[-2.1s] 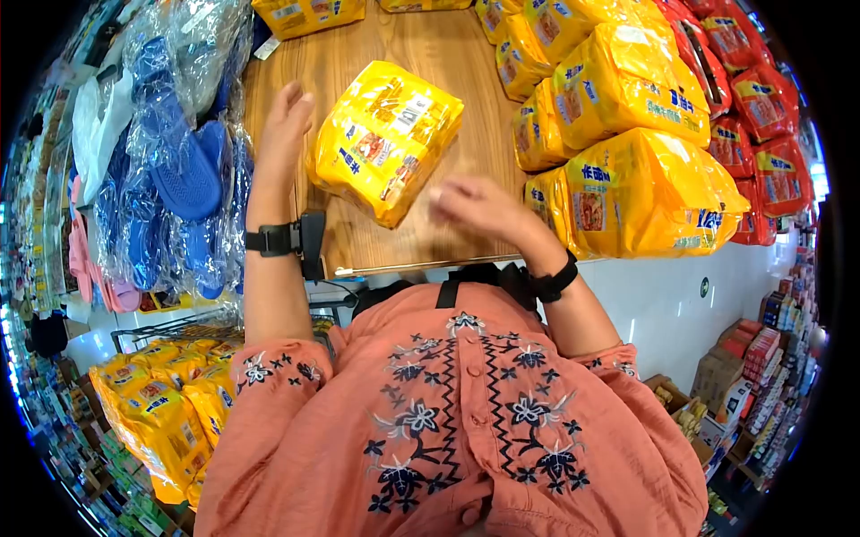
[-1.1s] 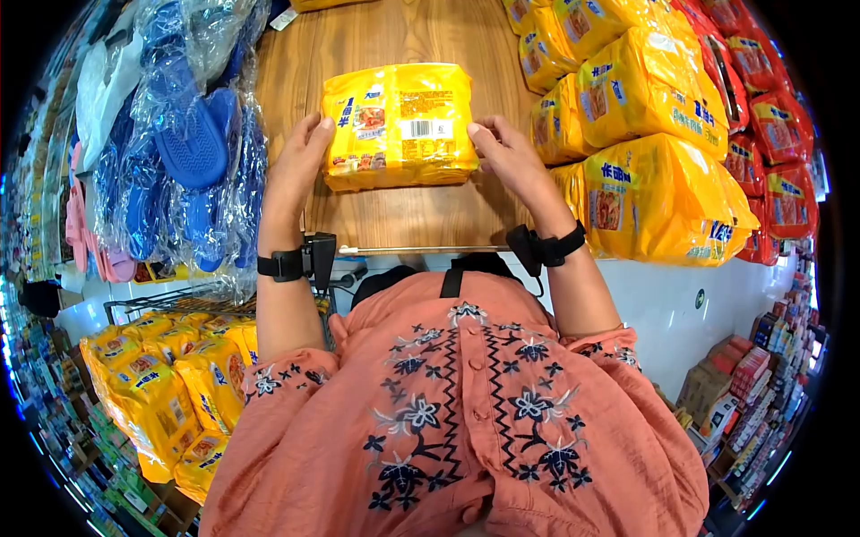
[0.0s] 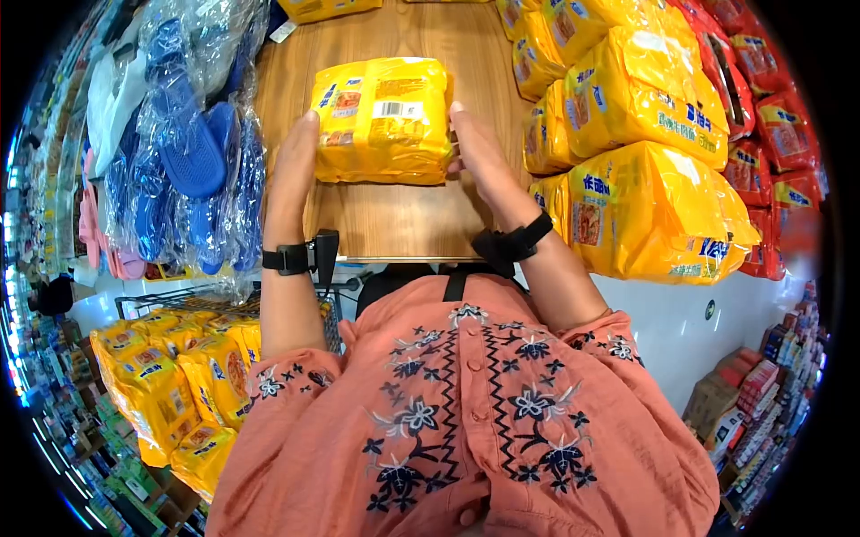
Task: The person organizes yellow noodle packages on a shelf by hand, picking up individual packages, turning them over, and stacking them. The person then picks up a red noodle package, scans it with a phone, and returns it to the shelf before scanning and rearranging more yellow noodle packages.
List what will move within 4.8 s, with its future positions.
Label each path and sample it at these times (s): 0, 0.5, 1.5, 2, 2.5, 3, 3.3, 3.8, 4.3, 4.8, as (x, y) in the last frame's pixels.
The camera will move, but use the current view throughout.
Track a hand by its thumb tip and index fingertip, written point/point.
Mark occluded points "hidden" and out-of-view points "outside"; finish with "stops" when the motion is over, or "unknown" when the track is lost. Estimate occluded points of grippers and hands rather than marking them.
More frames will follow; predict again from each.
yellow noodle multipack: (383, 121) (381, 123) (336, 98) (387, 92) (392, 100) (362, 111) (359, 104) (396, 64) (396, 58) (435, 17)
left hand: (311, 116)/(324, 118) (318, 107)/(337, 117) (255, 101)/(282, 90) (314, 87)/(327, 78) (322, 108)/(330, 98) (286, 101)/(286, 105) (311, 136)/(330, 151) (313, 67)/(328, 72) (333, 51)/(345, 56) outside/(391, 7)
right hand: (456, 108)/(438, 129) (451, 109)/(435, 132) (408, 62)/(394, 76) (463, 80)/(452, 75) (472, 82)/(458, 82) (452, 105)/(442, 107) (410, 45)/(409, 48) (477, 49)/(475, 64) (480, 52)/(467, 64) (498, 30)/(495, 37)

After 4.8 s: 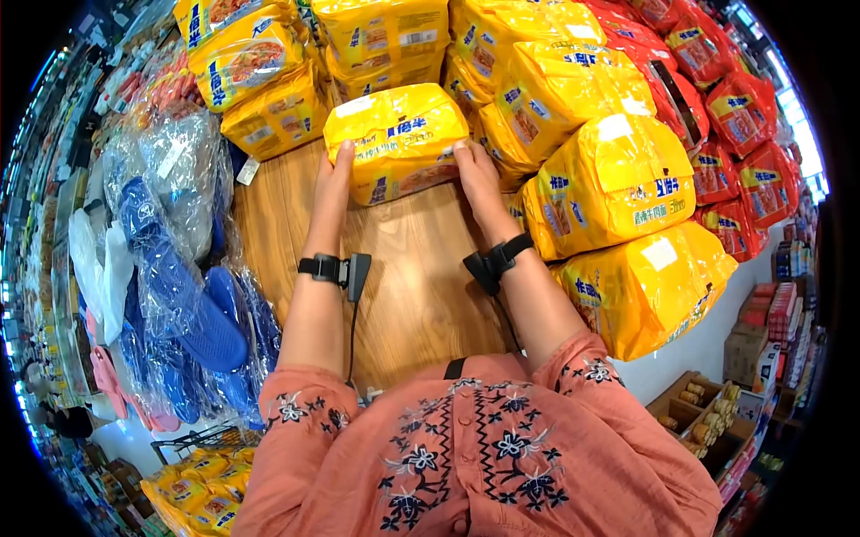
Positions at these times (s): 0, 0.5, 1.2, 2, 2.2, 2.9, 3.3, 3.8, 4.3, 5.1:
yellow noodle multipack: (396, 141) (408, 117) (413, 123) stops
yellow noodle multipack: (226, 12) (226, 12) (226, 12) (226, 12) (231, 1) outside (343, 114) (402, 233) (397, 244) (394, 246)
left hand: (349, 144)/(353, 142) (358, 110)/(368, 113) (191, 60)/(183, 69) (183, 21)/(185, 27) (179, 22)/(176, 31) outside (223, 76)/(223, 89) (317, 221)/(318, 228) (321, 240)/(323, 246) (322, 257)/(342, 254)
right hand: (461, 142)/(457, 145) (453, 129)/(465, 123) (450, 154)/(449, 155) (435, 198)/(429, 192) (429, 197)/(422, 194) (417, 191)/(409, 190) (482, 150)/(437, 144) (484, 208)/(448, 209) (469, 220)/(436, 222) (462, 218)/(436, 222)

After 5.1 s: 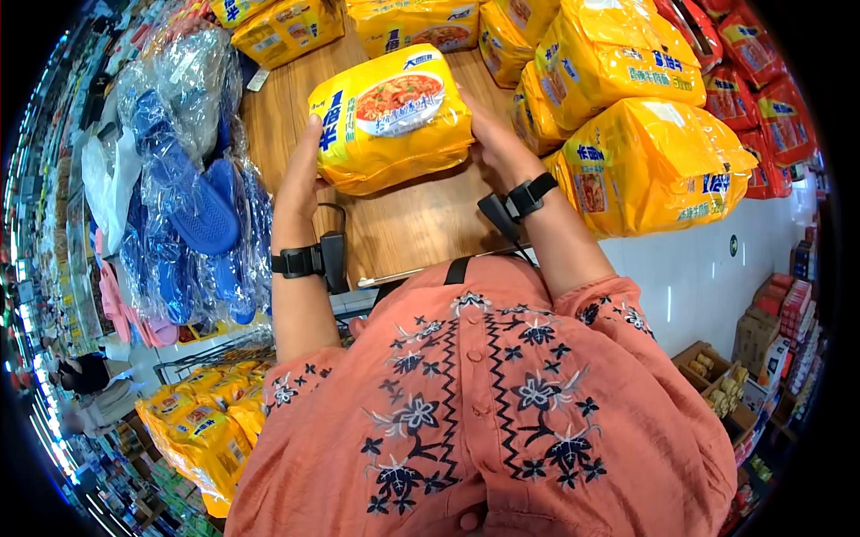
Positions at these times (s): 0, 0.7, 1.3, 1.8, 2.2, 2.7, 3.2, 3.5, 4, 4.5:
yellow noodle multipack: (390, 119) (387, 130) (395, 141) (416, 204) (434, 218) (430, 226) (420, 244) (421, 249) (425, 241) (414, 233)
left hand: (312, 120)/(336, 126) (311, 132)/(329, 137) (324, 166)/(345, 157) (378, 204)/(390, 175) (391, 225)/(414, 184) (393, 224)/(426, 178) (421, 238)/(425, 194) (414, 241)/(426, 198) (404, 237)/(423, 195) (432, 245)/(419, 200)
right hand: (455, 85)/(432, 96) (450, 97)/(433, 104) (459, 125)/(454, 116) (509, 264)/(490, 215) (533, 263)/(531, 223) (527, 261)/(532, 213) (549, 260)/(548, 245) (560, 260)/(552, 253) (558, 249)/(550, 242) (538, 241)/(527, 229)

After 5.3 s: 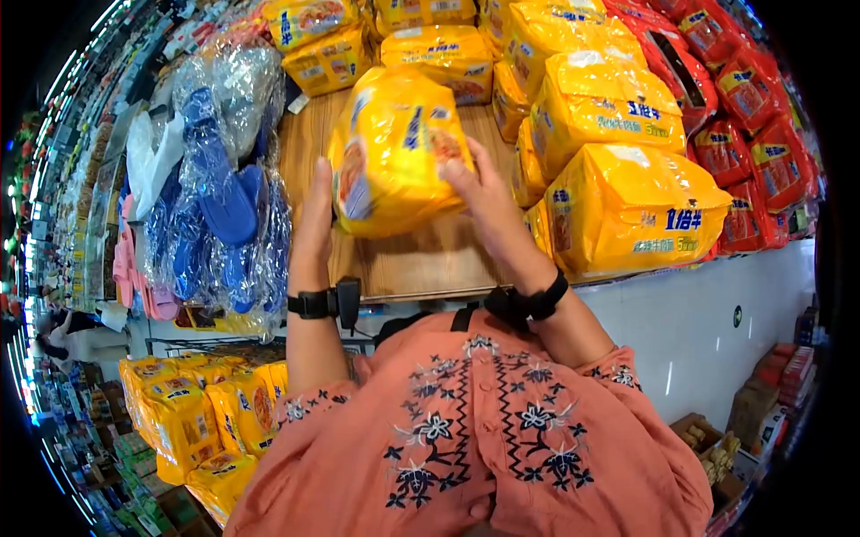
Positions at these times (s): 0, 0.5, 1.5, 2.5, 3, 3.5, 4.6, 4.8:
yellow noodle multipack: (396, 152) (407, 143) (416, 148) (406, 145) (404, 174) (407, 166) (440, 97) (442, 95)
left hand: (321, 162)/(350, 158) (308, 122)/(331, 128) (335, 108)/(357, 121) (347, 134)/(351, 130) (318, 148)/(344, 144) (339, 140)/(364, 143) (390, 90)/(400, 95) (392, 88)/(401, 93)
right hand: (453, 162)/(451, 140) (488, 143)/(453, 139) (484, 140)/(448, 139) (462, 144)/(455, 130) (470, 171)/(473, 165) (458, 185)/(449, 193) (470, 115)/(460, 121) (471, 115)/(462, 120)

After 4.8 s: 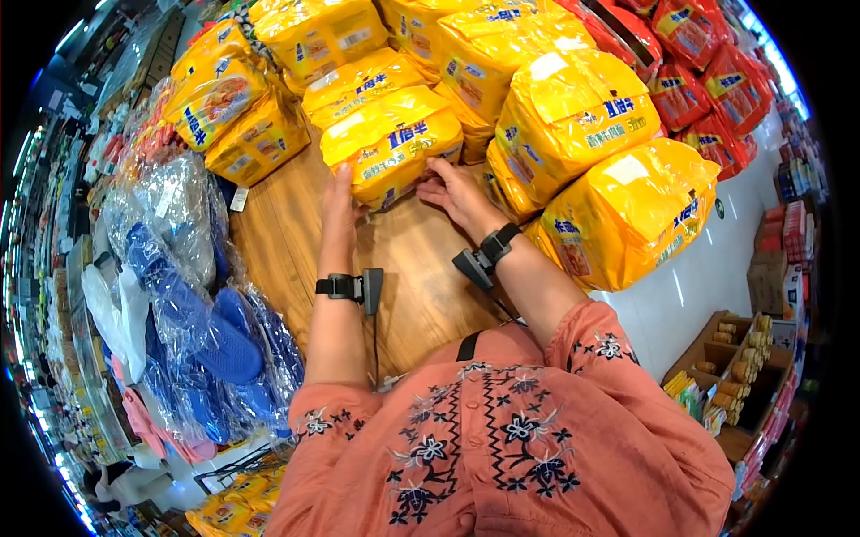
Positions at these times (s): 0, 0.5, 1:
left hand: (343, 165)/(349, 160) (289, 161)/(301, 167) (223, 139)/(243, 149)
right hand: (433, 159)/(423, 166) (435, 191)/(430, 198) (428, 210)/(424, 219)

